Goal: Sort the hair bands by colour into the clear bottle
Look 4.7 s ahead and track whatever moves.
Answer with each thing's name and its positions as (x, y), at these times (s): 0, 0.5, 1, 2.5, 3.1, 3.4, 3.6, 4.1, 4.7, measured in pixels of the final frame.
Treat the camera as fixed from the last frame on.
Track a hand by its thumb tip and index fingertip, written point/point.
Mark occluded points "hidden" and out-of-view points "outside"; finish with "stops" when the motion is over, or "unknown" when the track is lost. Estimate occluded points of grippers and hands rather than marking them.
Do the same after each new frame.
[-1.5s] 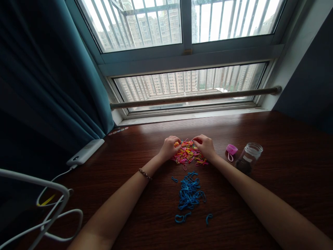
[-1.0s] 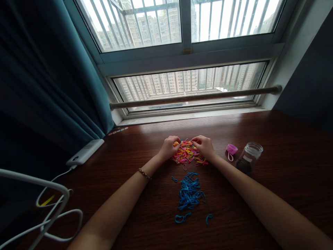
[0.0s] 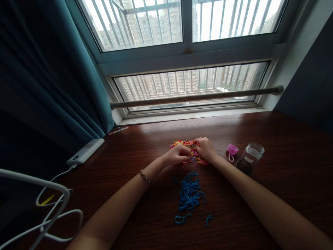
left hand: (192, 160)/(189, 164) (192, 153)/(182, 159) (189, 149)/(181, 155) (192, 173)/(190, 178) (183, 144)/(176, 151) stops
right hand: (197, 144)/(192, 144) (197, 146)/(192, 141) (196, 141)/(193, 139) (200, 142)/(199, 140) (199, 141)/(198, 140) (201, 138)/(200, 138) (201, 141)/(200, 139) (199, 144)/(196, 145) (193, 142)/(193, 139)

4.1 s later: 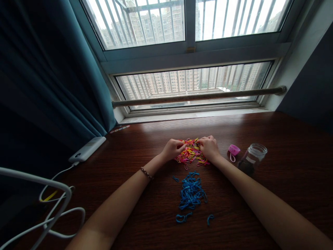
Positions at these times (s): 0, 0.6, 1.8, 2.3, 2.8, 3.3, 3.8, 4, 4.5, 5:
left hand: (186, 145)/(178, 151) (184, 143)/(179, 150) (192, 152)/(196, 145) (190, 147)/(191, 144) (197, 157)/(200, 146) (192, 150)/(195, 146) (188, 148)/(192, 144) (187, 146)/(189, 144) (190, 147)/(191, 146) (187, 142)/(188, 143)
right hand: (201, 143)/(197, 144) (195, 141)/(194, 139) (207, 141)/(202, 139) (204, 143)/(202, 142) (202, 142)/(202, 138) (200, 139)/(201, 135) (200, 140)/(199, 139) (200, 143)/(198, 144) (197, 146)/(196, 147) (195, 138)/(195, 138)

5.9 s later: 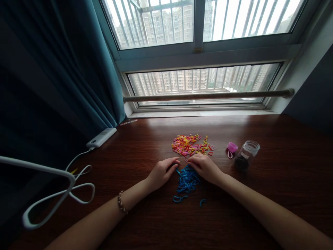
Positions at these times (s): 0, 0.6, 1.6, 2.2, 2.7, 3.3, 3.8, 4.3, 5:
left hand: (177, 166)/(181, 158) (183, 157)/(179, 140) (174, 134)/(175, 133) (177, 137)/(180, 136) (180, 140)/(181, 137) (182, 142)/(185, 140) (179, 140)/(182, 139) (176, 136)/(176, 135) (174, 136)/(174, 138)
right hand: (190, 164)/(187, 165) (196, 153)/(203, 142) (201, 133)/(200, 133) (203, 134)/(198, 135) (202, 140)/(199, 139) (203, 144)/(199, 142) (200, 145)/(198, 143) (202, 138)/(198, 137) (190, 153)/(188, 152)

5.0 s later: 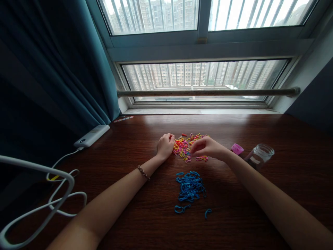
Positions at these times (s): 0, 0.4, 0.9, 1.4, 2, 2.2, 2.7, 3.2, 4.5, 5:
pile of pink, orange and yellow hair bands: (186, 147) (187, 148) (191, 147) (195, 146) (189, 146) (192, 146) (195, 148) (190, 146) (194, 146) (194, 146)
pile of blue hair bands: (190, 187) (190, 187) (190, 187) (190, 187) (190, 187) (190, 187) (190, 187) (190, 187) (190, 187) (198, 191)
left hand: (174, 136)/(174, 138) (175, 134)/(179, 132) (180, 145)/(182, 134) (182, 143)/(182, 141) (171, 133)/(173, 132) (175, 136)/(178, 133) (181, 141)/(184, 137) (178, 136)/(177, 138) (181, 154)/(180, 155) (202, 199)/(205, 178)
right hand: (194, 157)/(191, 155) (193, 144)/(188, 143) (200, 139)/(197, 138) (202, 134)/(197, 131) (195, 149)/(195, 145) (197, 138)/(195, 135) (200, 137)/(198, 132) (201, 147)/(201, 145) (226, 195)/(223, 198) (210, 208)/(201, 192)

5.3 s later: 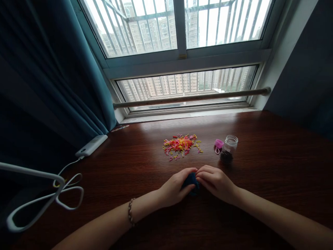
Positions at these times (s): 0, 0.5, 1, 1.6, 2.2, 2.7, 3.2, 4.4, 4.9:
small bunch of blue hair bands: hidden hidden hidden (205, 174) (236, 127) (227, 137) (229, 139) (226, 155) (226, 155)
left hand: (193, 187)/(198, 170) (171, 202)/(177, 180) (186, 183)/(186, 181) (184, 179)/(186, 177) (184, 178)/(186, 176) (185, 178)/(186, 176) (185, 178)/(186, 176) (183, 173)/(185, 176) (189, 184)/(188, 172)
right hand: (199, 181)/(196, 182) (194, 194)/(189, 177) (198, 183)/(194, 183) (208, 173)/(206, 172) (238, 129)/(237, 127) (231, 137)/(230, 137) (235, 135)/(230, 138) (205, 148)/(202, 147) (195, 170)/(190, 170)

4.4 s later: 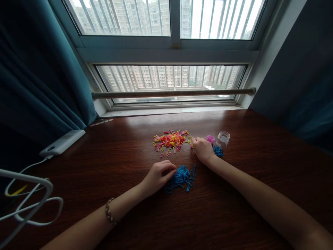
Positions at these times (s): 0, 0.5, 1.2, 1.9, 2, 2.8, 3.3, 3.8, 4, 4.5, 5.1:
small bunch of blue hair bands: hidden hidden (186, 160) (180, 162) (179, 162) (179, 164) (177, 165) (178, 162) (180, 160) (179, 158) (178, 156)
left hand: (176, 171)/(178, 173) (182, 181)/(181, 169) (185, 164)/(184, 162) (183, 162)/(184, 159) (183, 163)/(185, 159) (171, 150)/(182, 155) (169, 147)/(182, 153) (174, 149)/(183, 153) (180, 155)/(185, 155) (180, 156)/(180, 155) (179, 157)/(178, 154)
right hand: (198, 144)/(194, 144) (188, 167)/(182, 167) (192, 163)/(187, 159) (180, 165)/(178, 162) (182, 163)/(179, 163) (181, 161)/(177, 160) (180, 166)/(171, 164) (181, 163)/(176, 162) (183, 157)/(178, 158) (182, 157)/(179, 157) (182, 156)/(178, 155)

